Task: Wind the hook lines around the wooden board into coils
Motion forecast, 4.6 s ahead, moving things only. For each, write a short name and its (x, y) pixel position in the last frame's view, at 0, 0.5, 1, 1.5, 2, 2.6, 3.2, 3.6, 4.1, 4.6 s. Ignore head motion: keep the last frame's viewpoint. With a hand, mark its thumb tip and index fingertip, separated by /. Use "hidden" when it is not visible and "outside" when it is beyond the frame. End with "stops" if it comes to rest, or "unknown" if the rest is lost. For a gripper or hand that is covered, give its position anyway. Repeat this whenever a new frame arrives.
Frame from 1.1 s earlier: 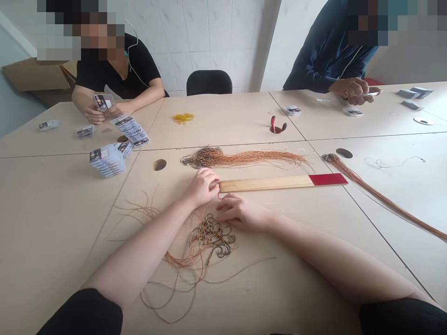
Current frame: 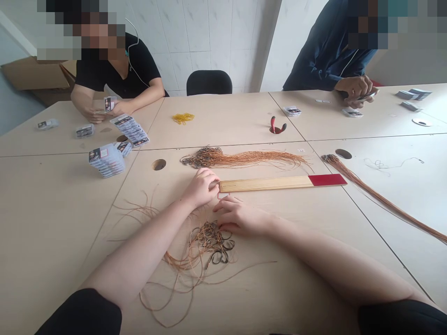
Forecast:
single orange line with hook: hidden hidden (228, 188) (228, 192) (228, 191) (228, 193) (228, 183) (243, 180) (259, 180) (271, 182)
left hand: (216, 185)/(221, 184) (217, 186)/(221, 184) (220, 184)/(224, 181) (226, 192)/(231, 187) (227, 193)/(229, 191) (224, 194)/(226, 193) (223, 186)/(223, 187) (217, 184)/(217, 187) (219, 187)/(218, 189) (228, 195)/(226, 181)
right hand: (221, 230)/(219, 228) (226, 213)/(223, 217) (239, 189)/(234, 191) (233, 194)/(228, 194) (233, 196)/(229, 193) (234, 196)/(230, 198) (245, 180)/(247, 184) (267, 179)/(271, 182) (301, 173)/(308, 177) (337, 162)/(338, 166)

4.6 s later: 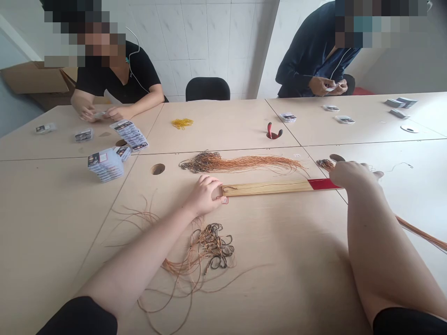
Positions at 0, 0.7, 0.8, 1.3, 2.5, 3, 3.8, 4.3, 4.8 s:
left hand: (227, 199)/(225, 186) (225, 199)/(224, 188) (225, 199)/(223, 187) (221, 198)/(223, 183) (221, 193)/(225, 194) (221, 193)/(223, 195) (221, 191)/(219, 197) stops
right hand: (332, 167)/(333, 171) (236, 199)/(226, 187) (237, 198)/(227, 187) (237, 197)/(228, 186) (236, 196)/(227, 185) (236, 197)/(227, 185) (238, 195)/(227, 181) (238, 194)/(228, 180) unknown

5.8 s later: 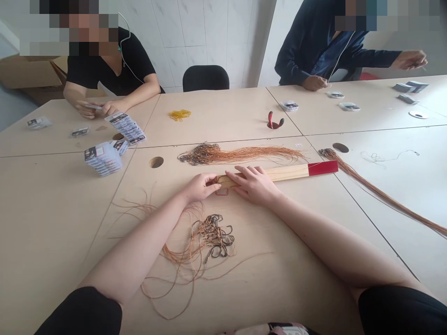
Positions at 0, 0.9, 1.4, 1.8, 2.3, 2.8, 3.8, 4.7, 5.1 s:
right hand: (234, 188)/(227, 173) (235, 186)/(228, 175) (235, 188)/(227, 175) (235, 188)/(227, 174) (235, 189)/(227, 175) (235, 189)/(227, 173) (234, 187)/(229, 176) (234, 182)/(231, 178) (235, 182)/(232, 180)

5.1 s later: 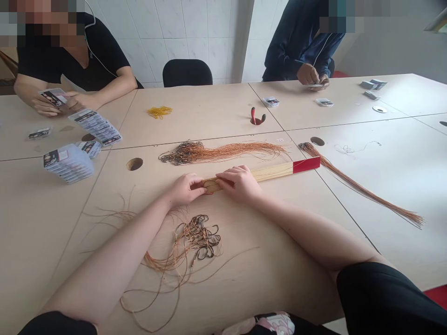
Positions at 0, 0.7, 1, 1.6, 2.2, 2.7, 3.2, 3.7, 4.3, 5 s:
left hand: (207, 189)/(201, 193) (206, 190)/(201, 193) (206, 189)/(202, 192) (204, 184)/(208, 180) (202, 184)/(210, 176) (202, 183)/(210, 176) (202, 183)/(209, 176) (203, 185)/(209, 181) (208, 193)/(204, 196) (208, 190)/(209, 193)

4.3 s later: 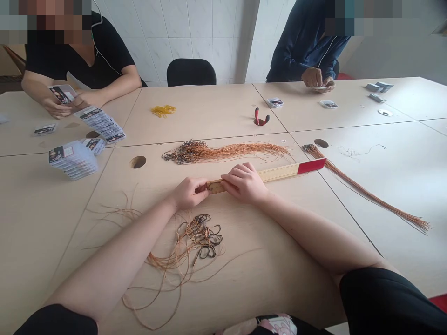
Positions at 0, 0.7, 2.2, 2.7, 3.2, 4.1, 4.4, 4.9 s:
wooden board with red end: (267, 175) (263, 170) (264, 174) (270, 177) (281, 183) (269, 176) stops
left hand: (210, 193)/(206, 196) (210, 189)/(211, 193) (207, 184)/(203, 192) (207, 179)/(203, 194) (207, 181)/(206, 195) (204, 172)/(206, 185) (205, 173)/(201, 185) (207, 175)/(202, 185)
right hand: (225, 183)/(222, 180) (227, 182)/(218, 179) (223, 188)/(216, 175) (226, 187)/(217, 180) (234, 196)/(234, 202) (223, 184)/(218, 173) stops

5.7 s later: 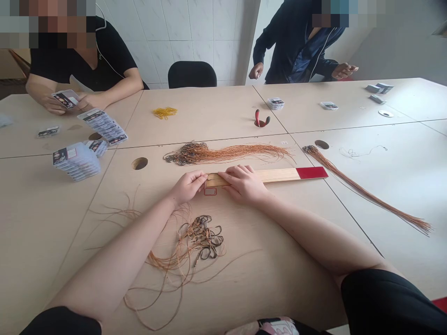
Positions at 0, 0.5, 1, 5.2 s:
single orange line with hook: (260, 176) (260, 176) (258, 178) (240, 186)
left hand: (208, 176)/(203, 187) (207, 178)/(205, 175) (209, 187)/(210, 174) (204, 186)/(209, 176)

